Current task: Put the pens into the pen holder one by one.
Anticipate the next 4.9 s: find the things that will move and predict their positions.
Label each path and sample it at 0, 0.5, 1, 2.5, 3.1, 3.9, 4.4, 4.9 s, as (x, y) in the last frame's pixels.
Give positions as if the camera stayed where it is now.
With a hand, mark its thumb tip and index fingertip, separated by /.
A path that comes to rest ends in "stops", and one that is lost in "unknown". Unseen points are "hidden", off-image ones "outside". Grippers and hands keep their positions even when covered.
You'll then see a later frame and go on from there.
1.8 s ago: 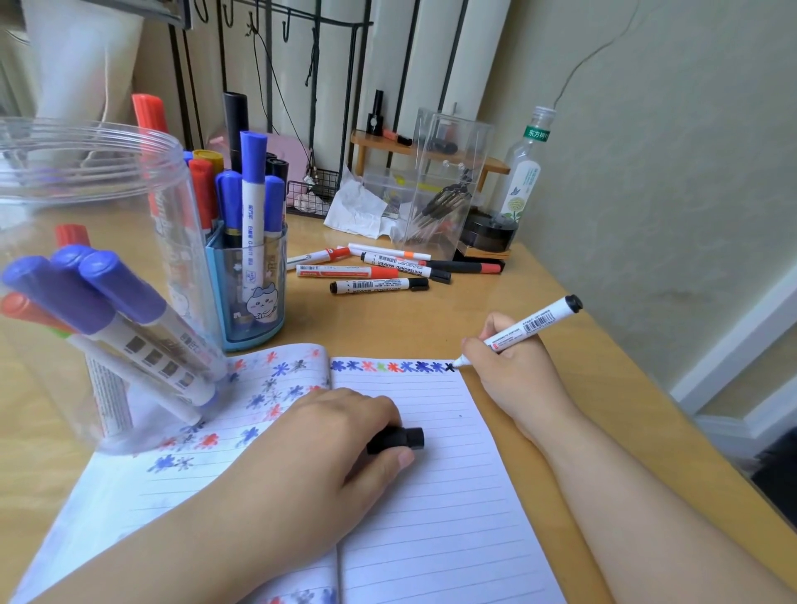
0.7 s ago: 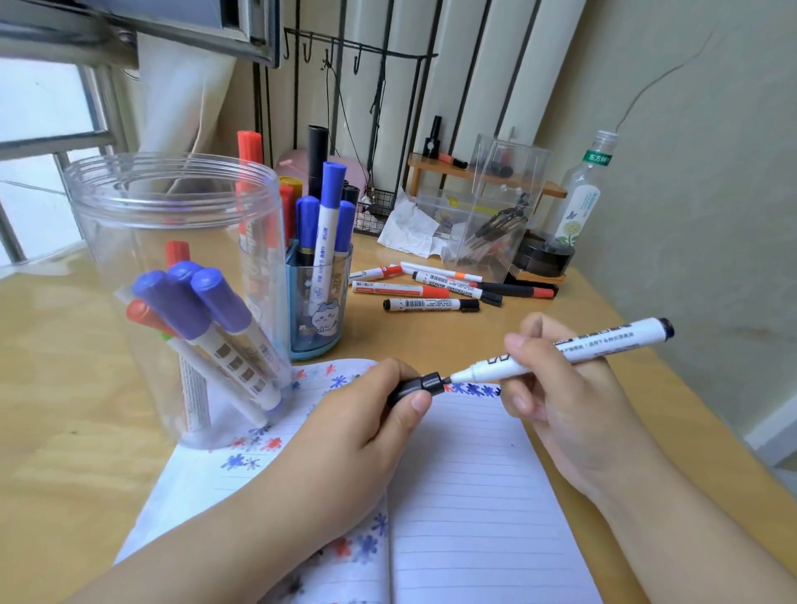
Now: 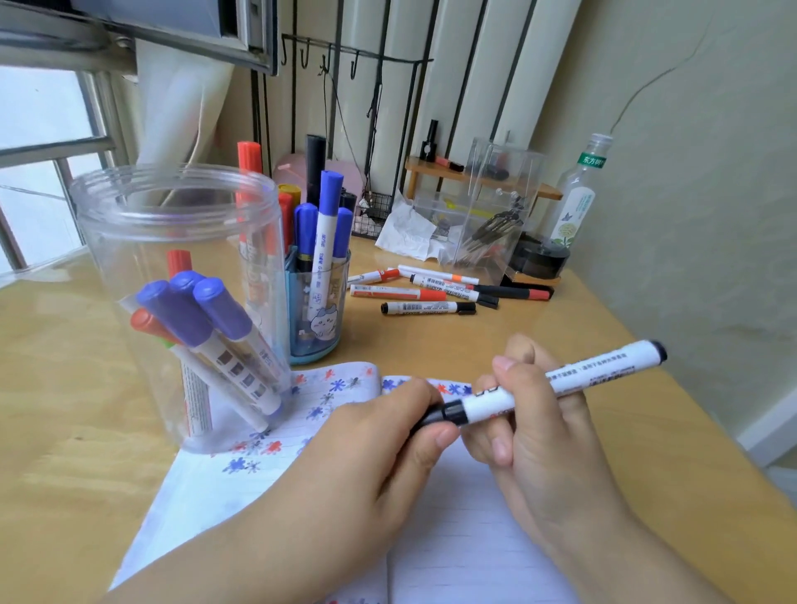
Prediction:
white marker with black end: (554, 382) (481, 340) (389, 337) (229, 298) stops
black marker cap: (438, 416) (405, 367) (358, 329) (202, 249) stops
black whiteboard marker: (427, 308) (427, 308) (427, 308) (426, 307) (451, 305) (469, 450) (490, 422) (475, 345)
black marker cap with clip: (466, 308) (466, 308) hidden (466, 304) (458, 358) (401, 443) (380, 423) (383, 442)
left hand: (457, 428)/(434, 449) (430, 361)/(412, 389) (307, 385)/(277, 394) (412, 358)/(411, 343) (409, 355)/(409, 339) (406, 465)/(391, 462) (386, 436)/(378, 456) (391, 452)/(385, 459)
right hand: (485, 367)/(520, 407) (470, 331)/(462, 363) (365, 346)/(356, 329) (471, 320)/(460, 297) (451, 312)/(453, 316) (412, 463)/(419, 471) (482, 413)/(457, 368) (443, 346)/(425, 325)

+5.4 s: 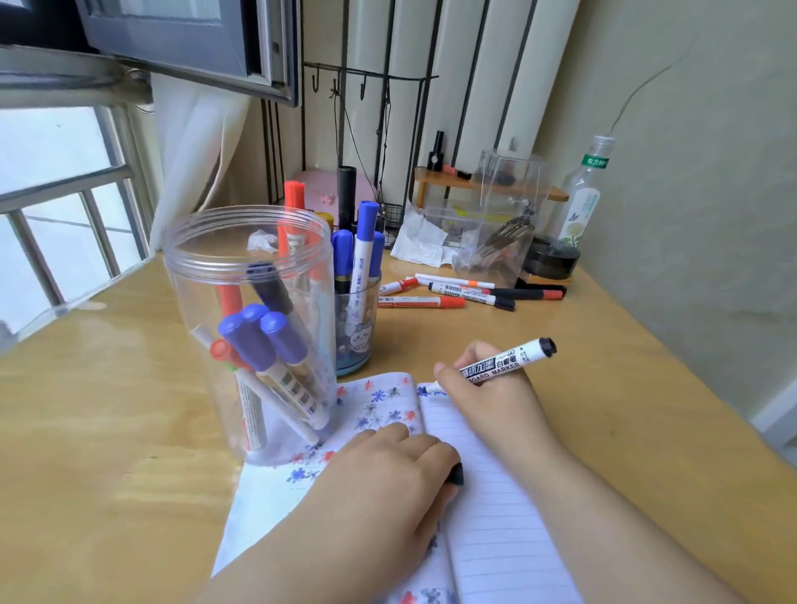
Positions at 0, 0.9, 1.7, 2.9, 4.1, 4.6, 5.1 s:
black whiteboard marker: (498, 364) (485, 371) (513, 367) (535, 409) (464, 369) (452, 156) (321, 266)
black marker cap with clip: (453, 473) (449, 468) (450, 469) (440, 433) (412, 417) (543, 100) (320, 204)
left hand: (450, 485)/(447, 492) (452, 477)/(451, 484) (451, 475)/(456, 472) (457, 444)/(456, 448) (433, 408)/(415, 449) (293, 405)/(281, 407) (258, 429)/(250, 439)
right hand: (437, 362)/(461, 380) (436, 376)/(462, 389) (453, 372)/(477, 385) (479, 397)/(515, 426) (490, 391)/(504, 372) (443, 137)/(432, 138) (288, 184)/(312, 202)

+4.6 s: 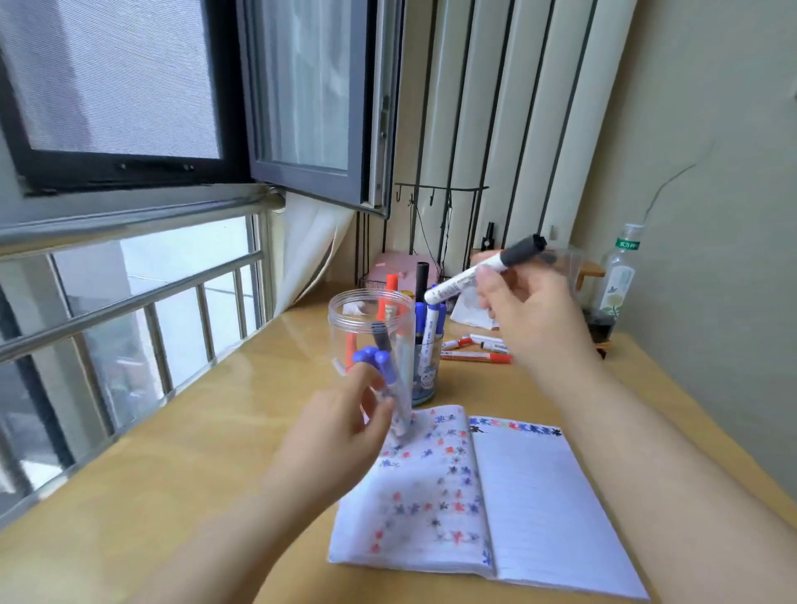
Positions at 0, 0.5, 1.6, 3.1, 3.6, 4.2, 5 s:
black whiteboard marker: (482, 270) (405, 326) (405, 333) stops
black marker cap with clip: (523, 250) (409, 292) (405, 298) stops
red whiteboard marker: (476, 356) (476, 356) (464, 355) (498, 466) (527, 479) (551, 447) (529, 402)
red marker cap: (501, 357) hidden hidden (483, 457) (508, 469) (468, 437) (481, 466)
left hand: (395, 399)/(391, 396) (377, 410)/(376, 411) (473, 401)/(474, 394) (499, 462)/(478, 466) (519, 465)/(491, 477) (479, 441)/(469, 441) (496, 470)/(500, 455)
right hand: (475, 266)/(468, 270) (395, 283)/(405, 290) (484, 354)/(477, 348) (484, 462)/(482, 459) (507, 472)/(504, 497) (530, 416)/(522, 399) (495, 397)/(513, 413)

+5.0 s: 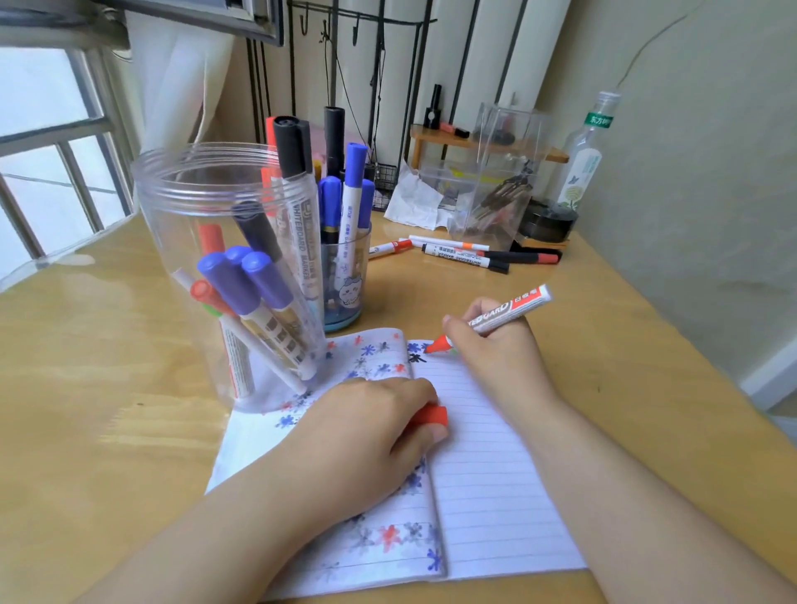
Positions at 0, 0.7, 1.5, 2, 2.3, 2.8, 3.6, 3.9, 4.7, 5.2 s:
red whiteboard marker: (491, 319) (489, 323) (496, 321) (508, 297) (490, 303) (491, 314) (438, 241) (345, 40) (258, 269) (258, 269)
red marker cap: (428, 417) (430, 417) (430, 419) (398, 348) (403, 351) (416, 357) (457, 206) outside (280, 228) (280, 228)
left hand: (450, 425)/(452, 395) (447, 429)/(445, 405) (451, 429)/(450, 401) (408, 344)/(406, 365) (414, 349)/(415, 360) (431, 357)/(415, 377) (351, 317)/(328, 316) (224, 307)/(206, 301) (374, 347)/(369, 332) (440, 340)/(441, 330)
right hand: (445, 314)/(469, 336) (447, 323)/(472, 341) (459, 328)/(481, 340) (466, 284)/(488, 303) (440, 295)/(471, 319) (426, 307)/(466, 337) (421, 222)/(427, 231) outside (427, 211)/(420, 208) (485, 296)/(481, 280)

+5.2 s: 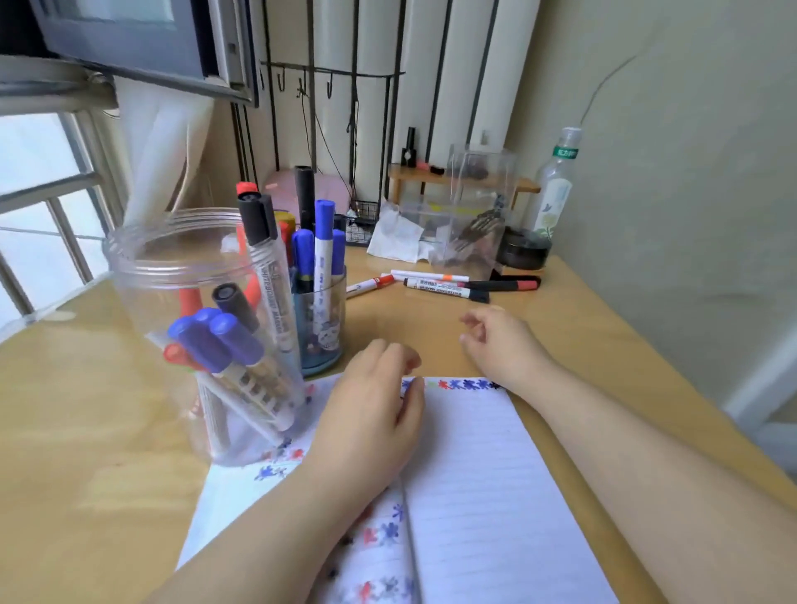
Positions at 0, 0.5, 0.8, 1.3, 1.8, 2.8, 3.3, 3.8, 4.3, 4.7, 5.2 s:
black whiteboard marker: (446, 289) (441, 292) (434, 301) (486, 373) (485, 447) (520, 398) (481, 353) (474, 361) (481, 355) (474, 359) (501, 343)
black marker cap with clip: (479, 295) (464, 324) (452, 346) (427, 394) (416, 445) (403, 441) (412, 454) (413, 455) (414, 456) (414, 455) (388, 413)
left hand: (414, 383)/(416, 371) (403, 375)/(405, 365) (404, 373)/(404, 365) (430, 374)/(422, 396) (421, 455)/(402, 466) (418, 453)/(418, 441) (422, 469)/(426, 444) (426, 469)/(433, 442) (425, 468)/(433, 442) (425, 469)/(435, 441) (404, 413)/(397, 429)
right hand: (463, 331)/(459, 315) (454, 291)/(451, 283) (441, 309)/(446, 312) (465, 372)/(470, 404) (423, 458)/(428, 462) (481, 394)/(458, 377) (433, 363)/(453, 376) (428, 372)/(450, 383) (436, 370)/(455, 381) (428, 373)/(449, 383) (438, 336)/(459, 347)

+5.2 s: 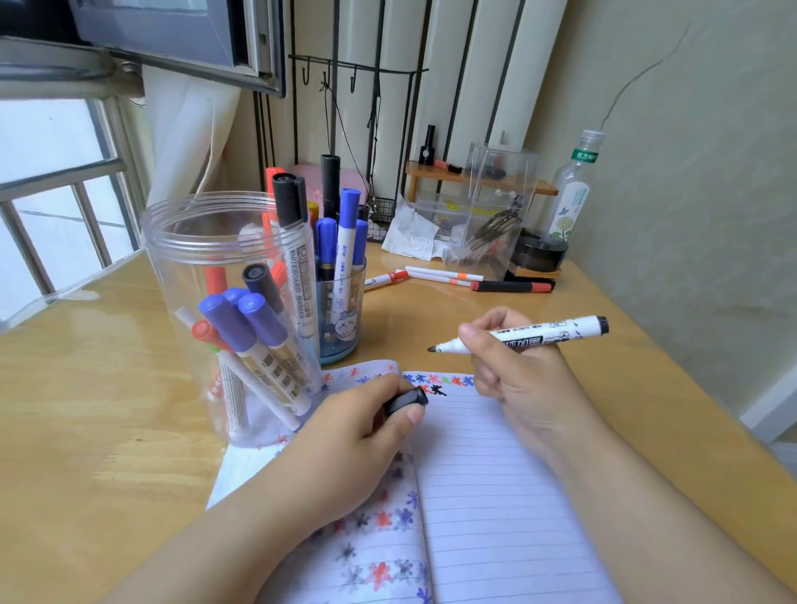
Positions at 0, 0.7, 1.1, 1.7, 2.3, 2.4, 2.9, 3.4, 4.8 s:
black whiteboard marker: (521, 336) (482, 348) (495, 345) (432, 363) (273, 235) (274, 317) stops
black marker cap with clip: (405, 401) (404, 394) (414, 392) (390, 361) (263, 179) (253, 272) stops
slim white marker with red cap: (384, 279) (384, 279) (384, 279) (384, 279) (384, 279) (384, 279) (384, 279) (384, 279) (545, 384)
left hand: (422, 401)/(414, 416) (428, 398)/(415, 405) (439, 399)/(416, 419) (389, 361)/(369, 364) (212, 379)/(199, 372) (209, 389)/(200, 383) (391, 369)/(385, 365) (425, 356)/(423, 346) (424, 385)/(417, 386)
right hand: (459, 326)/(480, 337) (434, 341)/(471, 367) (428, 340)/(475, 364) (411, 364)/(402, 350) (203, 171)/(240, 198) (210, 169)/(226, 183) (446, 269)/(443, 267) (446, 312)/(434, 292) (572, 308)/(545, 308)

